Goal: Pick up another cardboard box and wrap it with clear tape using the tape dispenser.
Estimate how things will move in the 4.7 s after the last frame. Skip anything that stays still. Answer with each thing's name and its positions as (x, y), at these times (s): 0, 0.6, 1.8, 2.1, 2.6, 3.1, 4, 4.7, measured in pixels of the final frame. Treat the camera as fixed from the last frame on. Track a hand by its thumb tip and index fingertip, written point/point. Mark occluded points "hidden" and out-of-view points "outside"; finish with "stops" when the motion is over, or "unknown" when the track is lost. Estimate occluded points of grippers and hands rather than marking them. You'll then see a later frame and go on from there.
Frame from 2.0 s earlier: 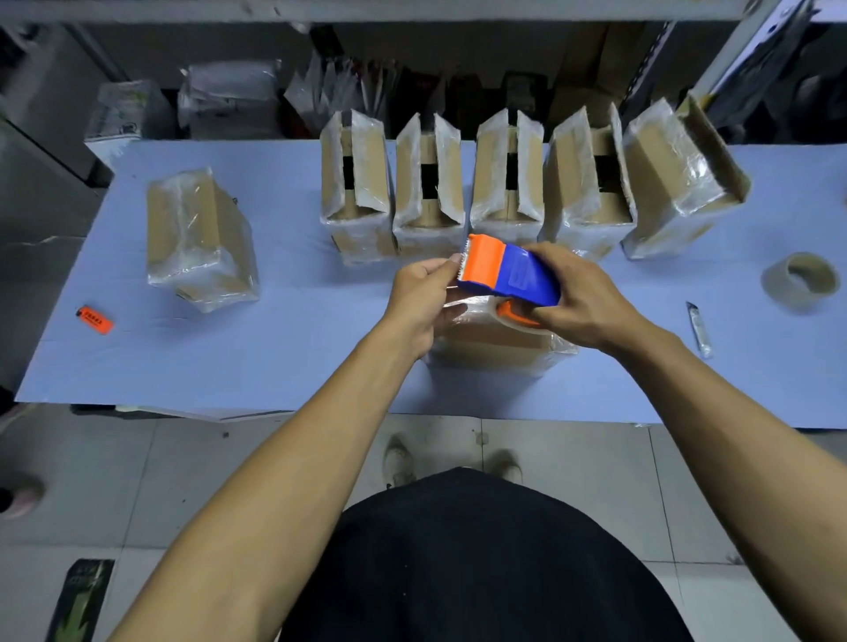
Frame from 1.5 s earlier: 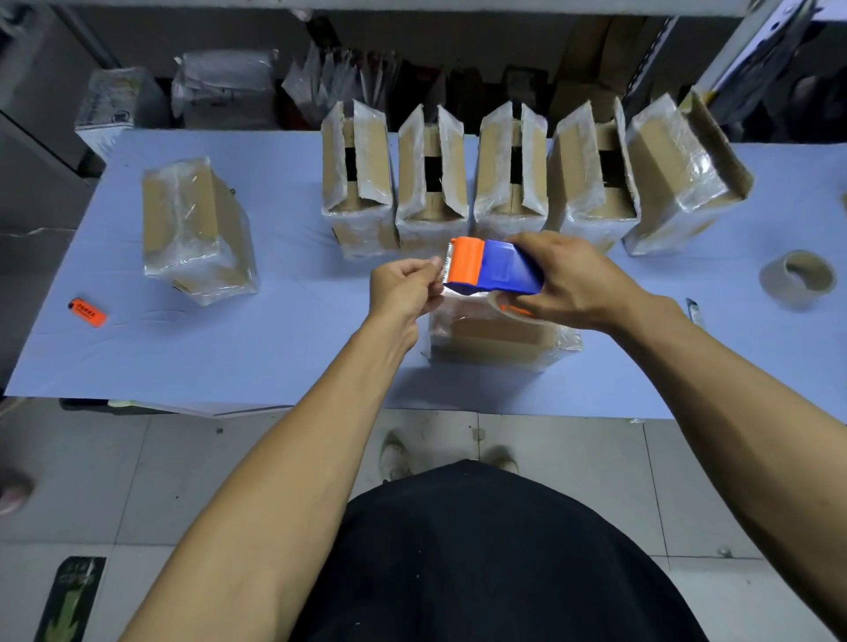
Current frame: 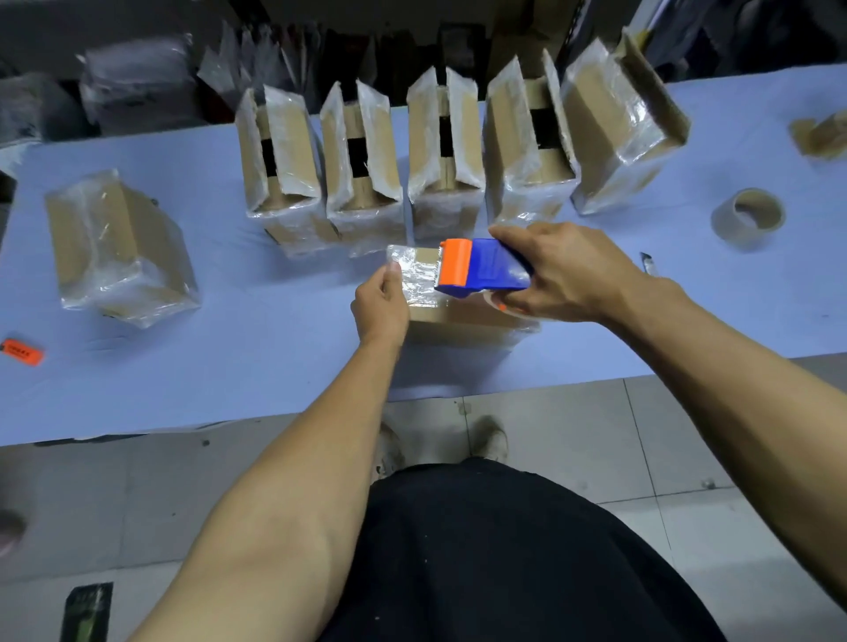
orange and blue tape dispenser: (484, 269) (560, 307) (554, 319) (521, 309) (564, 317) (488, 275) (456, 255) (504, 278)
taped cardboard box: (457, 304) (423, 302) (427, 298) (423, 297) (401, 314) (435, 380) (428, 383) (428, 383)
left hand: (390, 265)/(401, 280) (349, 268)/(359, 294) (485, 285)/(469, 260) (489, 285)/(473, 262) (477, 276)/(451, 266) (411, 295)/(408, 303) (400, 237)/(416, 252) (343, 287)/(356, 302)
right hand: (493, 292)/(499, 247) (564, 331)/(559, 284) (560, 344)/(564, 309) (532, 317)/(531, 300) (507, 310)/(497, 303) (492, 302)/(498, 265) (456, 287)/(462, 227) (510, 308)/(517, 268)

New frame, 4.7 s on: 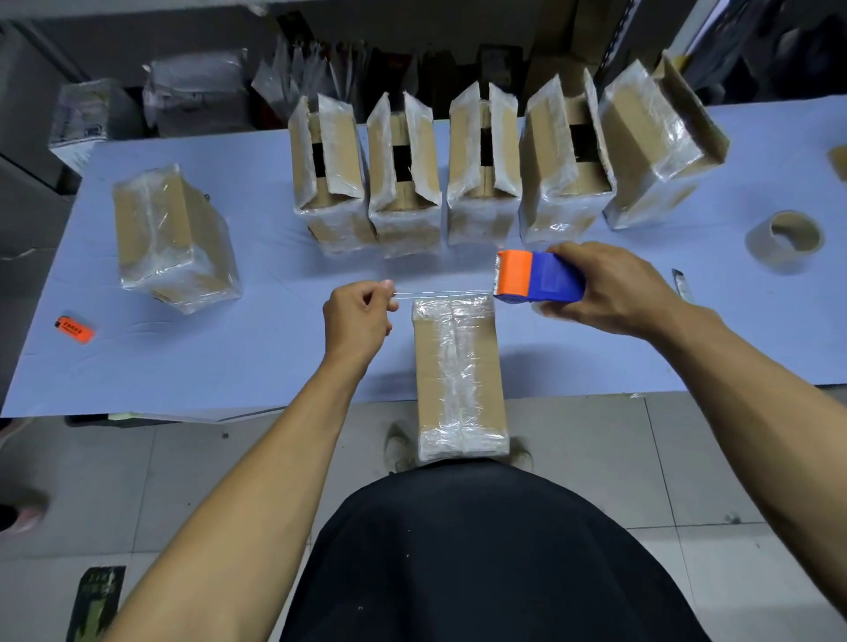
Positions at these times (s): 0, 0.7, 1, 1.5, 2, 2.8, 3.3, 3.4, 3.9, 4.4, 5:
orange and blue tape dispenser: (541, 278) (536, 307) (536, 306) (537, 315) (532, 305) (529, 319) (529, 319) (529, 319) (529, 319) (529, 319) (516, 312)
taped cardboard box: (459, 377) (451, 374) (454, 374) (460, 372) (453, 377) (429, 306) (424, 313) (425, 315) (396, 312) (415, 334) (435, 357)
left hand: (382, 280)/(393, 296) (392, 302)/(413, 312) (449, 297)/(429, 303) (458, 299)/(440, 305) (427, 305)/(433, 303) (400, 265)/(404, 266) (414, 263)/(414, 260) (418, 256)/(420, 258) (332, 300)/(338, 318) (396, 333)/(377, 330) (425, 304)/(412, 286)
right hand: (544, 309)/(552, 271) (535, 334)/(553, 310) (533, 334)/(552, 310) (556, 336)/(558, 311) (543, 338)/(549, 284) (471, 245)/(466, 266) (429, 260)/(448, 240) (449, 257)/(446, 242) (454, 305)/(482, 296) (474, 288)/(485, 283) (508, 350)/(524, 308)

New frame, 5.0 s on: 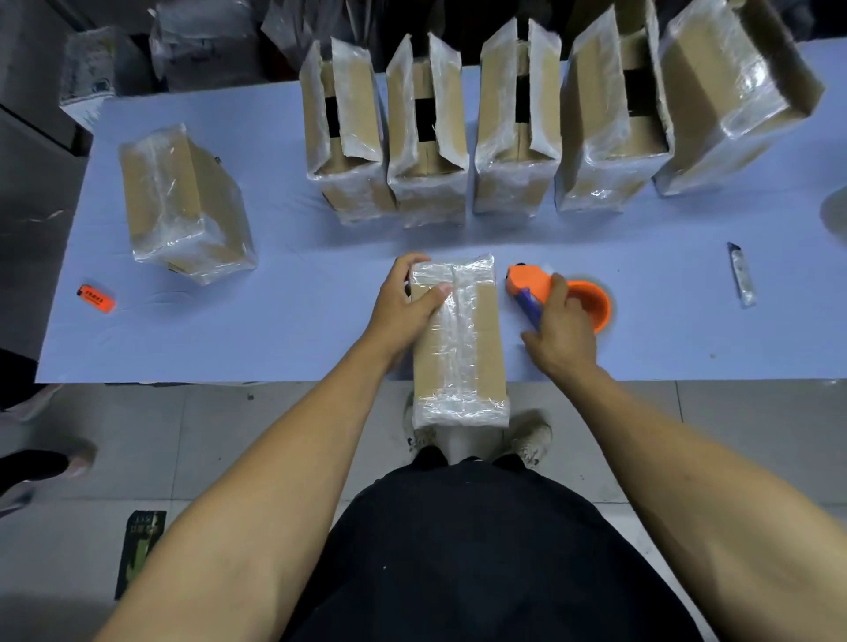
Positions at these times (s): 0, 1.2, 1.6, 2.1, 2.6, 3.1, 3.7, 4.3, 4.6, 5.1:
orange and blue tape dispenser: (551, 297) (491, 193) (530, 220) (540, 253) (536, 265) (523, 264) (528, 265) (557, 286) stops
taped cardboard box: (458, 343) (458, 344) (458, 344) (458, 344) (458, 341) (460, 341) (450, 350) (454, 365) (429, 308) (421, 295)
left hand: (448, 283)/(434, 262) (430, 181)/(446, 198) (385, 220)/(396, 234) (397, 264)/(408, 276) (447, 252)/(436, 274) (455, 253)/(444, 268) (428, 261)/(424, 264) (415, 274)/(419, 292) (372, 237)/(389, 260) (406, 241)/(366, 217)
right hand: (537, 331)/(557, 286) (497, 230)/(508, 176) (534, 256)/(553, 215) (543, 284)/(562, 252) (534, 294)/(558, 266) (565, 278)/(559, 251) (534, 305)/(553, 249) (459, 257)/(471, 284) (447, 217)/(455, 245) (416, 235)/(435, 212)

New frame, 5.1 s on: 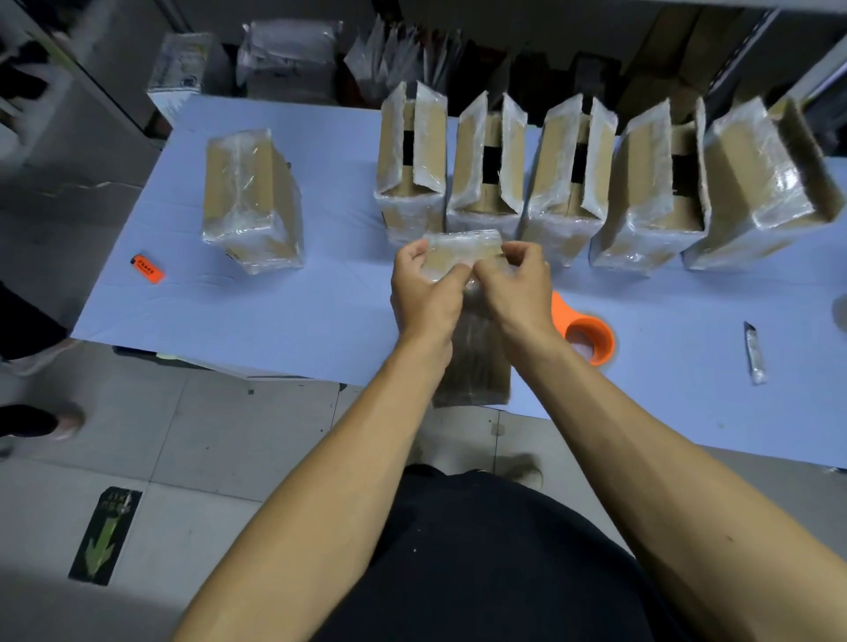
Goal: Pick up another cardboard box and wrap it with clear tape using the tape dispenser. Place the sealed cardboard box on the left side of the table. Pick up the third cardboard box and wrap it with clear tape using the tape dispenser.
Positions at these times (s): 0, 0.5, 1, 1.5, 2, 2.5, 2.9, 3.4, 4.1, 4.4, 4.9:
orange and blue tape dispenser: (577, 331) (577, 331) (577, 331) (577, 331) (577, 331) (577, 331) (577, 331) (577, 331) (577, 331) (565, 327) (585, 258)
taped cardboard box: (468, 318) (470, 307) (416, 316) (338, 237) (334, 207) (324, 205) stops
taped cardboard box: (413, 160) (413, 160) (413, 160) (413, 160) (413, 160) (412, 154) (413, 234) (398, 292) (458, 301) (461, 303) (472, 297)
left hand: (466, 267)/(433, 240) (482, 300)/(447, 272) (412, 326)/(389, 298) (314, 232)/(293, 205) (298, 196)/(302, 168) (380, 189)/(395, 150) (384, 294)/(400, 255) (406, 304)/(383, 273) (425, 286)/(408, 277) (426, 288)/(408, 277) (435, 282)/(426, 269)
right hand: (478, 263)/(494, 246) (478, 296)/(489, 259) (425, 330)/(431, 298) (322, 230)/(347, 217) (339, 225)/(363, 229) (436, 237)/(448, 226) (428, 236)/(439, 239) (411, 294)/(439, 288) (534, 275)/(532, 299) (542, 340)/(569, 318) (584, 283)/(611, 264)

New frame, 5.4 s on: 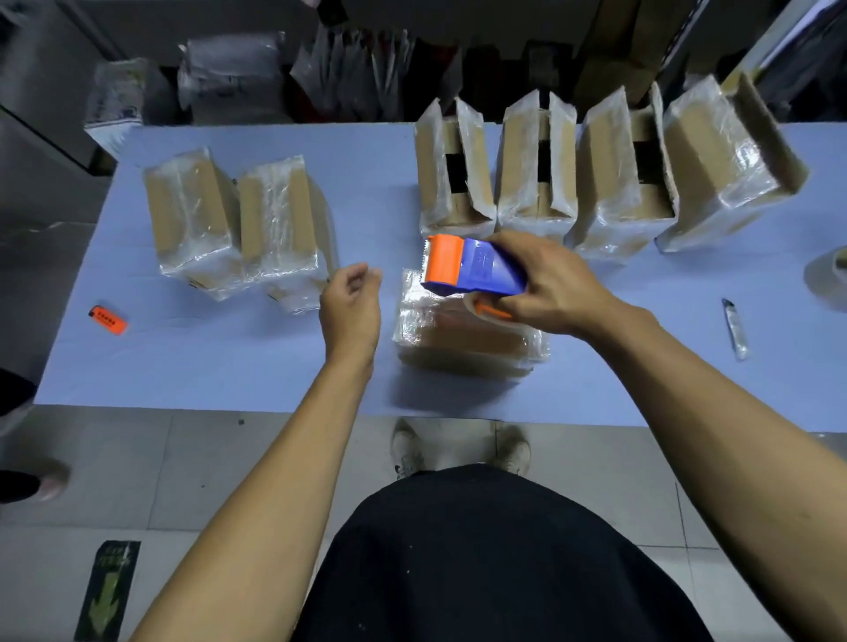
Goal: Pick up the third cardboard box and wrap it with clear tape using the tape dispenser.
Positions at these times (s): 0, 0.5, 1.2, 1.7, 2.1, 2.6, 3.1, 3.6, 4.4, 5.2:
orange and blue tape dispenser: (475, 271) (475, 271) (466, 293) (467, 299) (465, 300) (531, 305) (604, 344) (584, 348) (565, 342) (590, 289)
taped cardboard box: (468, 331) (468, 331) (468, 331) (468, 331) (482, 337) (496, 327) (515, 324) (520, 323) (519, 320) (542, 388)
left hand: (379, 272)/(374, 267) (427, 278)/(437, 276) (387, 307)/(391, 313) (394, 317)/(404, 322) (410, 294)/(427, 314) (420, 294)/(435, 317) (423, 290)/(431, 325) (552, 310)/(541, 274) (558, 311)/(541, 286) (521, 301)/(505, 274)
right hand: (484, 298)/(486, 264) (480, 301)/(485, 265) (467, 317)/(467, 272) (469, 320)/(474, 277) (470, 318)/(476, 272) (551, 330)/(548, 271) (623, 373)/(625, 332) (615, 375)/(621, 342) (603, 346)/(603, 336) (612, 316)/(626, 273)

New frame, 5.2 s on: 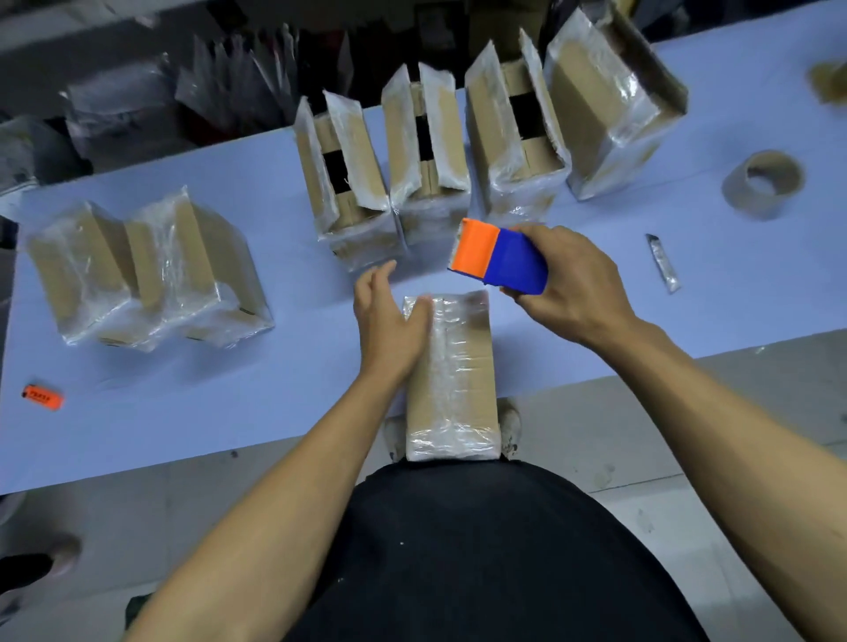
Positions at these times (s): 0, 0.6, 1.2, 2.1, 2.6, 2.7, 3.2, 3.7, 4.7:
orange and blue tape dispenser: (500, 258) (489, 239) (534, 278) (516, 300) (554, 314) (536, 309) (513, 289) (512, 291) (517, 299)
left hand: (422, 290)/(404, 265) (433, 220)/(442, 232) (357, 269)/(364, 282) (422, 289)/(436, 313) (431, 295)/(433, 313) (432, 295)/(433, 312) (439, 287)/(432, 306) (432, 291)/(427, 308) (429, 294)/(424, 313)
right hand: (510, 287)/(515, 239) (478, 276)/(487, 209) (534, 309)/(537, 260) (511, 326)/(528, 298) (556, 342)/(570, 313) (553, 332)/(557, 302) (511, 281)/(506, 269) (500, 294)/(497, 279) (499, 298)/(496, 290)

